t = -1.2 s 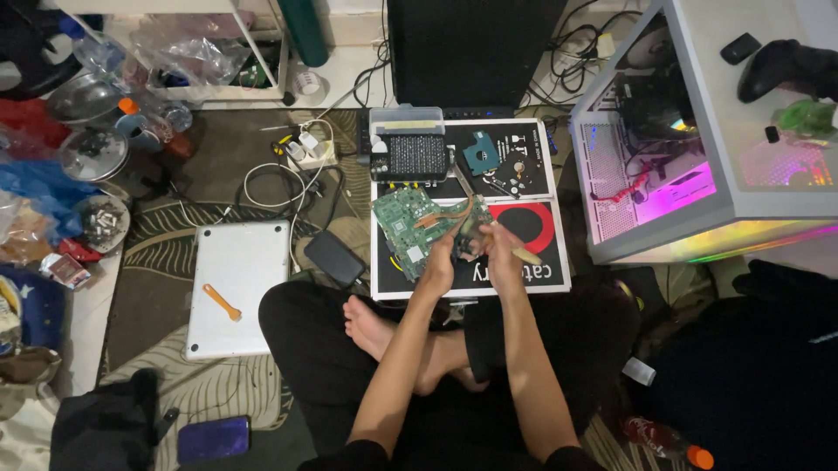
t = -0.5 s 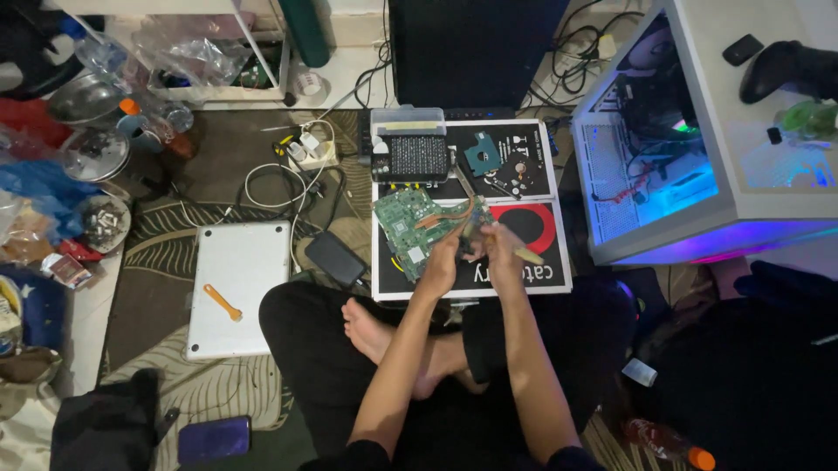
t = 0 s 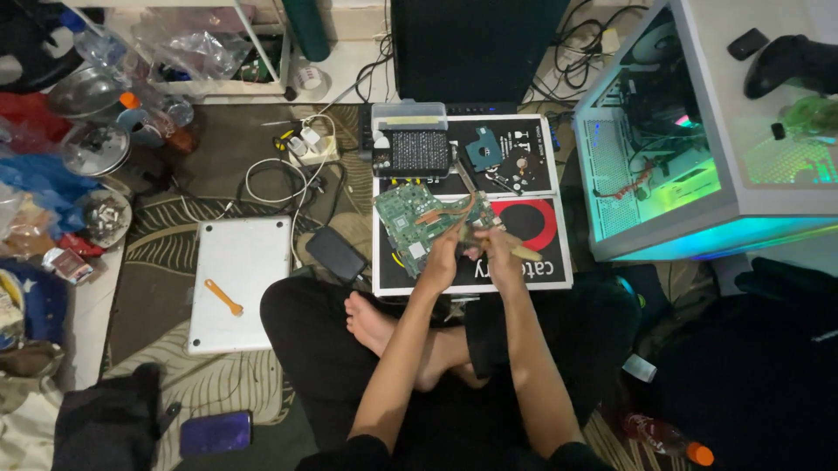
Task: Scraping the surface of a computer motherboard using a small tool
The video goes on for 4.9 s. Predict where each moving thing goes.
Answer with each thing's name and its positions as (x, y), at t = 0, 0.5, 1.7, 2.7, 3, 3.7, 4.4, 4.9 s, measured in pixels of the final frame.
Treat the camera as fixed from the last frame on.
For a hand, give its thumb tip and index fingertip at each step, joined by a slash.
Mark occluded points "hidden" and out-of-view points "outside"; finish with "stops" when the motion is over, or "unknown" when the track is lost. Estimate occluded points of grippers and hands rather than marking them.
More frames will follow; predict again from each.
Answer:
right hand: (497, 226)/(481, 228) (504, 220)/(487, 218) (512, 217)/(492, 214) (505, 218)/(487, 218) stops

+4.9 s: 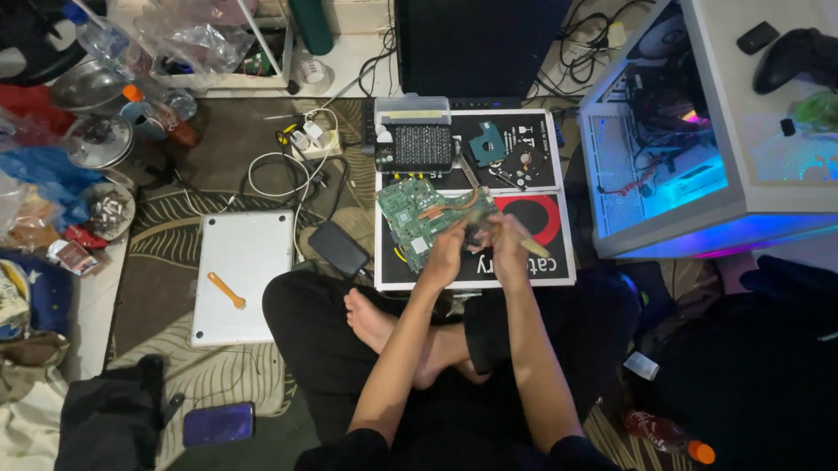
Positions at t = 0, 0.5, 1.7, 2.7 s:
left hand: (460, 229)/(476, 217) (463, 233)/(480, 214) (457, 230)/(477, 220) (447, 235)/(463, 204)
right hand: (507, 216)/(490, 215) (517, 213)/(501, 212) (495, 219)/(479, 221) (485, 227)/(470, 236)

